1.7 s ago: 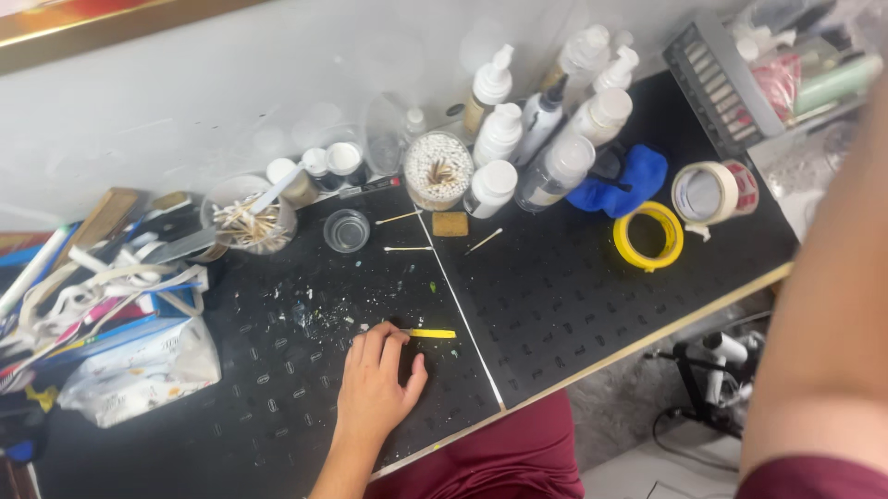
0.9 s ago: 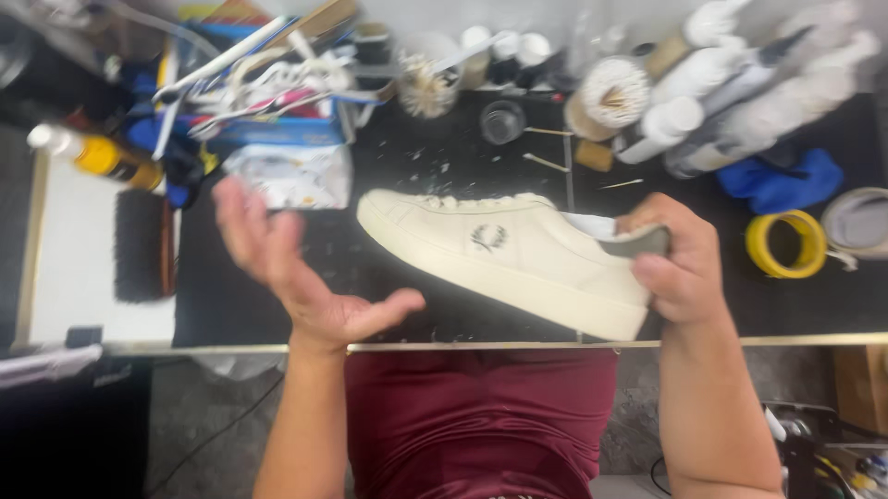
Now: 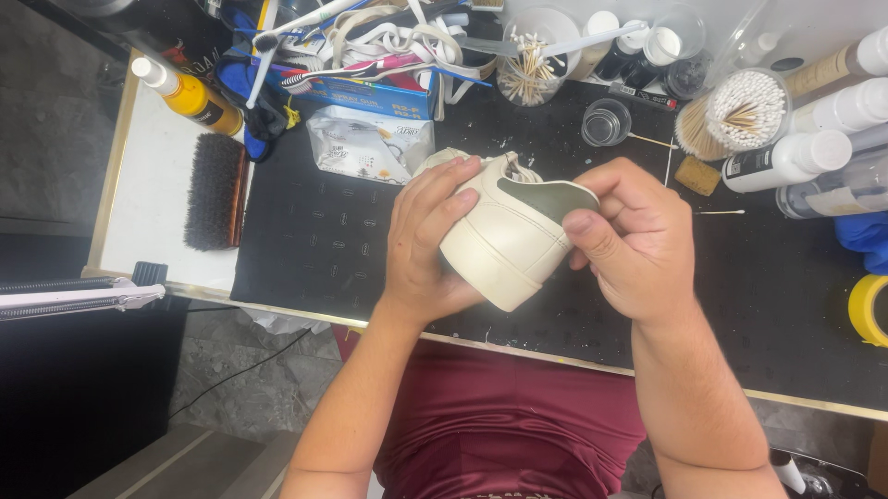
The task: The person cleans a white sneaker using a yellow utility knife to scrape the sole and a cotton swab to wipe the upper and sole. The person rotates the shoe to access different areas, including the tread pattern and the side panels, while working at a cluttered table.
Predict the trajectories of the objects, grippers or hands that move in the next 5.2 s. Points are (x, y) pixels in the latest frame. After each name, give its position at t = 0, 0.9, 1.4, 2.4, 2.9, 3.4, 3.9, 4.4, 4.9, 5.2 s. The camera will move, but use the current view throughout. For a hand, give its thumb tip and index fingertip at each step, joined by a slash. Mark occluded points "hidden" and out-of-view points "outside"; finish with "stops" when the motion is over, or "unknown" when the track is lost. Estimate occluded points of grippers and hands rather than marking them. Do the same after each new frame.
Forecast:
white sneaker with green heel tab: (499, 226) (500, 247) (489, 202) (497, 205) (500, 201) (498, 200) (515, 189) (538, 178) (525, 190) (507, 206)
wooden cotton swab: hidden hidden hidden hidden (662, 111) (630, 111) (655, 143) (617, 220) (599, 223) (581, 252)
left hand: (525, 261)/(472, 194) (530, 343)/(523, 304) (526, 278)/(538, 263) (524, 272)/(523, 208) (525, 272)/(526, 205) (542, 289)/(543, 249) (590, 224)/(562, 200) (583, 144)/(569, 138) (549, 136)/(552, 162) (517, 155)/(535, 175)
right hand: (574, 211)/(573, 205) (696, 160)/(705, 154) (756, 107)/(755, 97) (748, 99)/(753, 82) (660, 114)/(664, 102) (626, 114)/(637, 108) (661, 154)/(681, 152) (634, 214)/(638, 205) (595, 221)/(609, 209) (579, 249)/(591, 235)

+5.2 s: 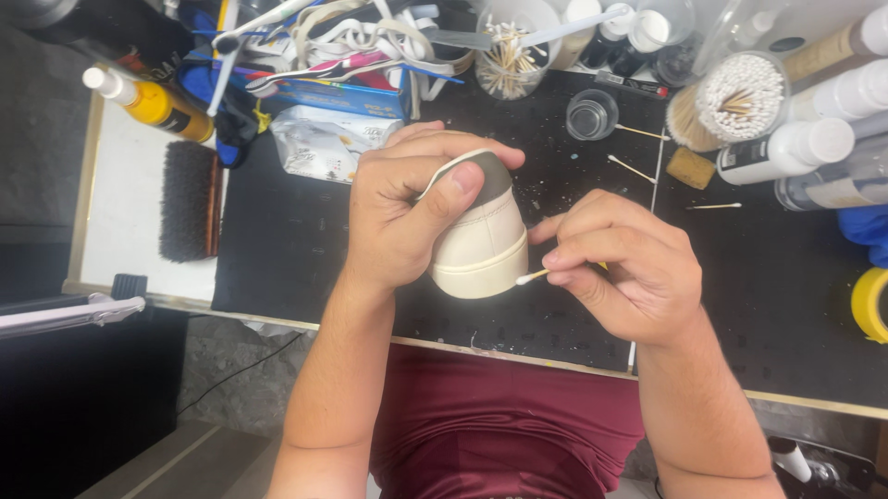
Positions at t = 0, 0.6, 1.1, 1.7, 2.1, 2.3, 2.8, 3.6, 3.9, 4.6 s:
white sneaker with green heel tab: (472, 222) (468, 246) (468, 249) (475, 255) (476, 258) (478, 258) (457, 240) (427, 215) (441, 204) (518, 177)
wooden cotton swab: (547, 272) (531, 261) (518, 261) (529, 256) (527, 272) (533, 264) (510, 259) (638, 136) (613, 124) (589, 246)
left hand: (470, 173)/(497, 190) (465, 203)/(501, 217) (467, 207)/(499, 221) (480, 214)/(509, 223) (490, 222)/(510, 235) (485, 218)/(515, 230) (406, 208)/(494, 212) (370, 270)/(413, 234) (383, 238)/(421, 203) (515, 153)/(511, 148)
right hand: (545, 268)/(556, 254) (519, 261)/(533, 241) (509, 258)/(522, 238) (521, 254)/(537, 241) (523, 265)/(536, 252) (530, 259)/(539, 247) (506, 255)/(515, 241) (627, 132)/(634, 130) (601, 123)/(609, 120) (585, 241)/(597, 231)

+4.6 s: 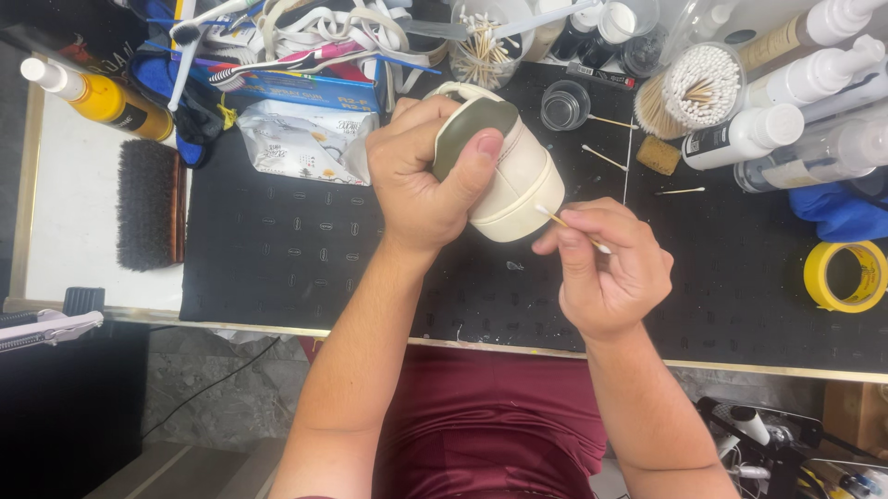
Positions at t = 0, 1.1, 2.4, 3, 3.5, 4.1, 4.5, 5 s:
white sneaker with green heel tab: (499, 164) (510, 162) (518, 161) (522, 169) (522, 169) (521, 167) stops
wooden cotton swab: (572, 227) (577, 224) (564, 226) (562, 217) (564, 220) (557, 228) (567, 206) (573, 213)
left hand: (497, 138)/(493, 133) (516, 137)/(505, 145) (523, 136)/(511, 152) (551, 126)/(531, 150) (551, 123)/(538, 145) (552, 121)/(535, 145) (558, 130)/(540, 147) (540, 117)/(523, 144)
right hand: (568, 223)/(578, 213) (566, 218)/(572, 210) (571, 224)/(579, 216) (565, 204)/(570, 200) (589, 200)/(573, 203) (576, 205)/(568, 208) (586, 189)/(580, 192) (583, 208)/(586, 200)

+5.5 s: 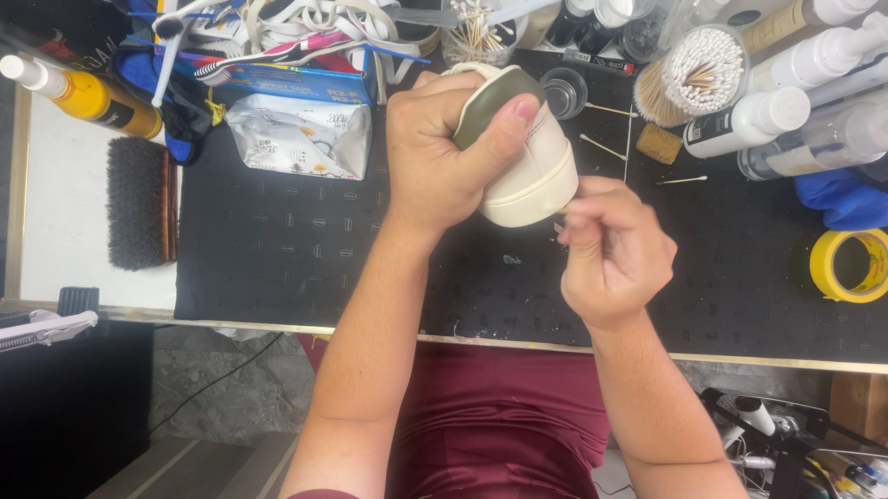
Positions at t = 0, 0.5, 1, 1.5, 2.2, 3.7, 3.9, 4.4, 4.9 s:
white sneaker with green heel tab: (519, 150) (512, 154) (508, 154) (467, 233) (493, 264) (449, 202) (448, 200) stops
wooden cotton swab: (565, 212) (576, 198) (542, 231) (543, 199) (566, 169) (573, 196) (601, 155) (586, 84) (563, 157)
left hand: (530, 105)/(506, 140) (518, 120)/(506, 138) (513, 118)/(502, 134) (425, 301)/(429, 273) (427, 375)/(442, 363) (471, 161)/(464, 81) (468, 149)/(459, 74) (464, 146)/(458, 72) (461, 144)/(448, 63)
right hand: (572, 206)/(577, 202) (582, 211)/(586, 205) (555, 227)/(557, 220) (562, 180)/(536, 207) (544, 167)/(506, 164) (570, 205)/(562, 192) (589, 157)/(596, 147) (580, 84)/(593, 81) (568, 156)/(584, 151)

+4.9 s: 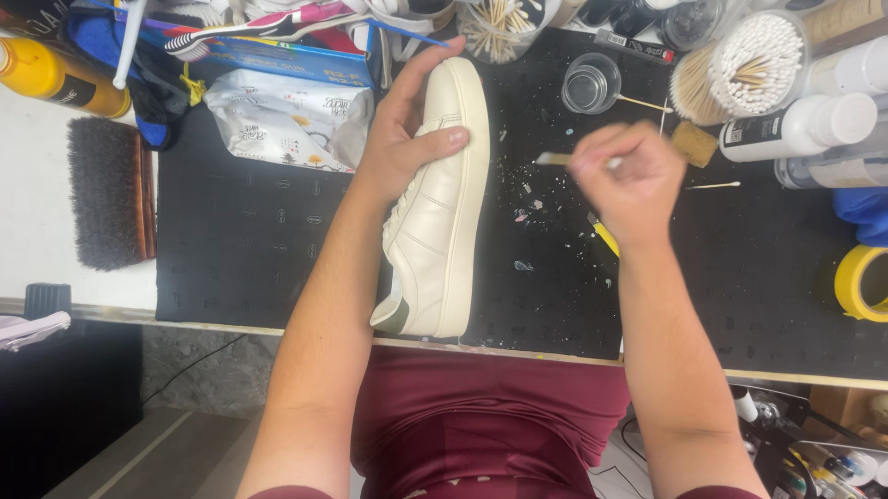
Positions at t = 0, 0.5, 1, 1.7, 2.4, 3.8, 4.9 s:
wooden cotton swab: (577, 161) (509, 245) (495, 249) (499, 226) (502, 227) (511, 178) (514, 184)
right hand: (582, 160)/(602, 156) (509, 252)/(522, 243) (485, 247)/(487, 240) (487, 228)/(491, 225) (488, 234)/(491, 230) (497, 181)/(501, 175) (506, 181)/(513, 176)

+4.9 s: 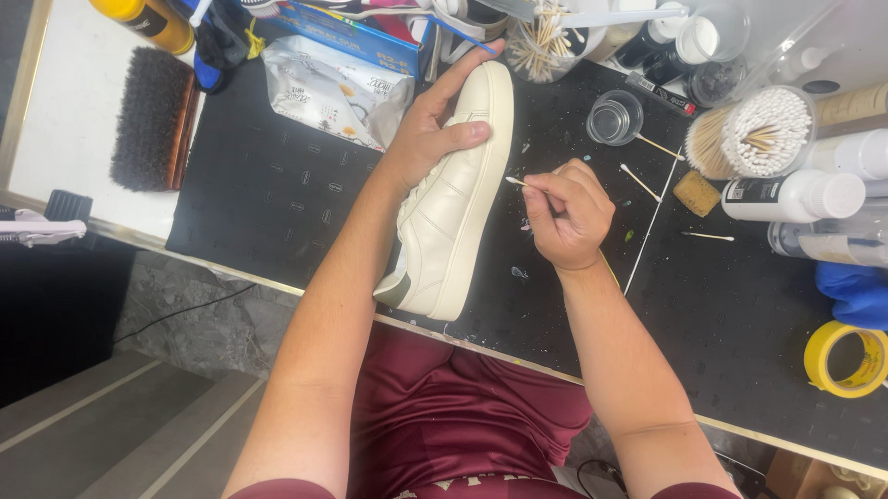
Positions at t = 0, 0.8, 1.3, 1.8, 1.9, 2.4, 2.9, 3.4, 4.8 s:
wooden cotton swab: (530, 186) (522, 193) (526, 178) (576, 152) (640, 134) (628, 123) (625, 139) (527, 197) (534, 194)
right hand: (523, 181)/(532, 178) (516, 183)/(522, 181) (518, 175)/(525, 171) (579, 152)/(576, 150) (634, 131)/(633, 128) (630, 120)/(633, 116) (620, 135)/(620, 128) (513, 199)/(519, 188) (521, 192)/(523, 187)

